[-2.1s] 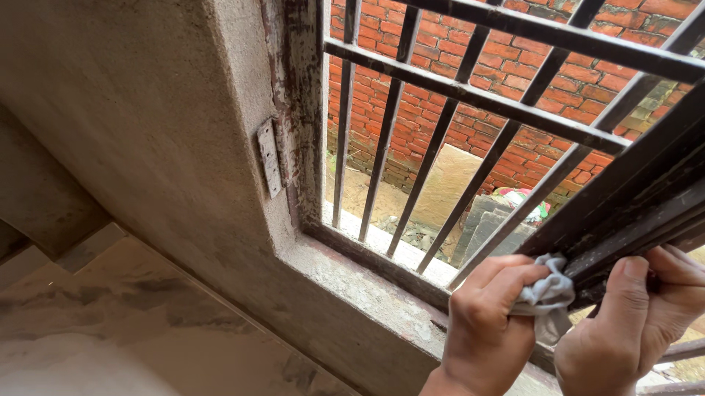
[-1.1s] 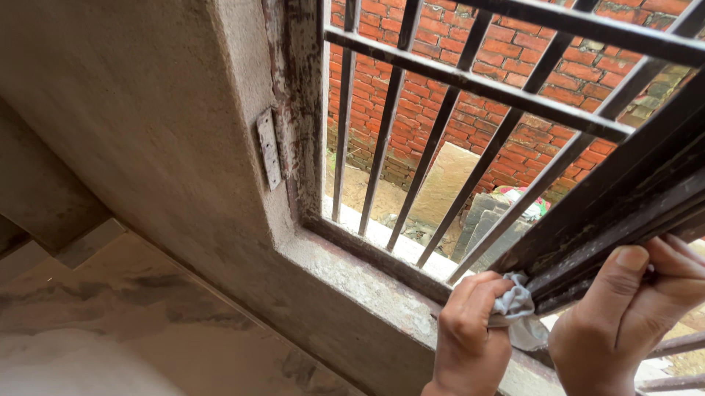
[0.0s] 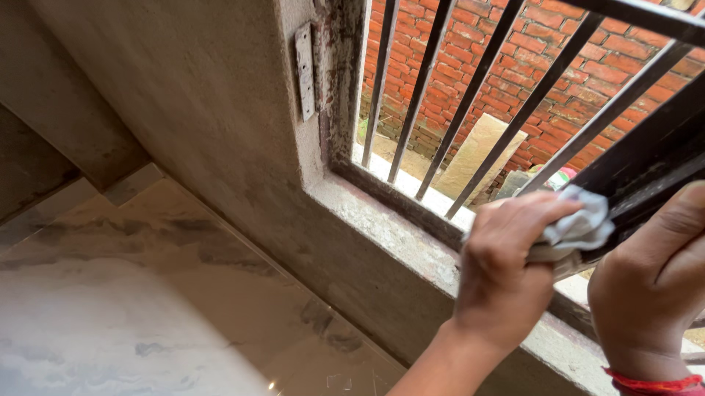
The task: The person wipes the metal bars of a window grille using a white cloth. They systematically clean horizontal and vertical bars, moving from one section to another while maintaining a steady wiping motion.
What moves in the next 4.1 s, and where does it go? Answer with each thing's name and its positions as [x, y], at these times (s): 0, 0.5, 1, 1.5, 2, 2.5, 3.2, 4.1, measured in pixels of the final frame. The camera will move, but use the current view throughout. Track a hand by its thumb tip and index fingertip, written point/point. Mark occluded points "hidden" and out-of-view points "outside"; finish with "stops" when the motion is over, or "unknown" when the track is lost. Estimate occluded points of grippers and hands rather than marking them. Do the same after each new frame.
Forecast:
white cloth: [576, 223] [590, 230] [568, 247] [530, 265] [538, 250] [597, 227] [544, 256] [560, 235]
left hand: [564, 242]/[570, 212] [581, 231]/[588, 216] [564, 242]/[571, 224] [515, 264]/[525, 245] [534, 250]/[544, 240] [604, 228]/[613, 198] [537, 259]/[552, 234] [556, 229]/[569, 214]
right hand: [695, 187]/[644, 225] outside/[669, 225] outside outside outside outside outside outside

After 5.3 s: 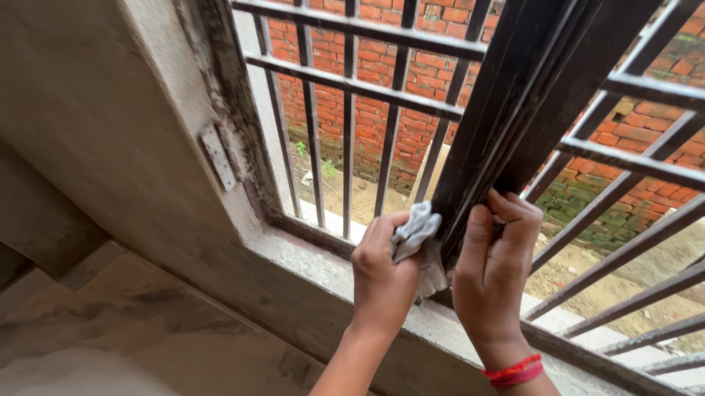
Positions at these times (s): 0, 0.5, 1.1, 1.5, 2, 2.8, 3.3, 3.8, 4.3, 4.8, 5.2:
white cloth: [420, 238] [480, 124] outside hidden hidden hidden hidden hidden hidden outside outside
left hand: [417, 236]/[413, 216] [487, 117]/[484, 85] unknown
right hand: [478, 213]/[489, 199] [490, 198]/[497, 183] outside unknown

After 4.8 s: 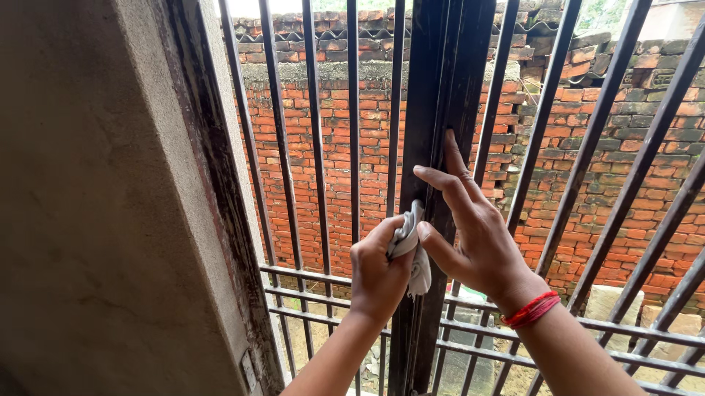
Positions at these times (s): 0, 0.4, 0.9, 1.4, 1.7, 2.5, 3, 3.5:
white cloth: [410, 242] [410, 290] [415, 289] [457, 217] [452, 183] [397, 45] [392, 87] [373, 122]
left hand: [417, 235]/[414, 221] [414, 283]/[410, 271] [413, 257]/[415, 260] [420, 172]/[431, 158] [442, 151]/[431, 136] [392, 103]/[386, 60] [381, 105]/[378, 80] [346, 114]/[356, 82]
right hand: [423, 221]/[421, 169] [427, 223]/[422, 172] [439, 234]/[433, 181] [438, 239]/[452, 165] [443, 185]/[442, 148] [391, 85]/[394, 54] [379, 118]/[388, 81] [396, 96]/[396, 76]

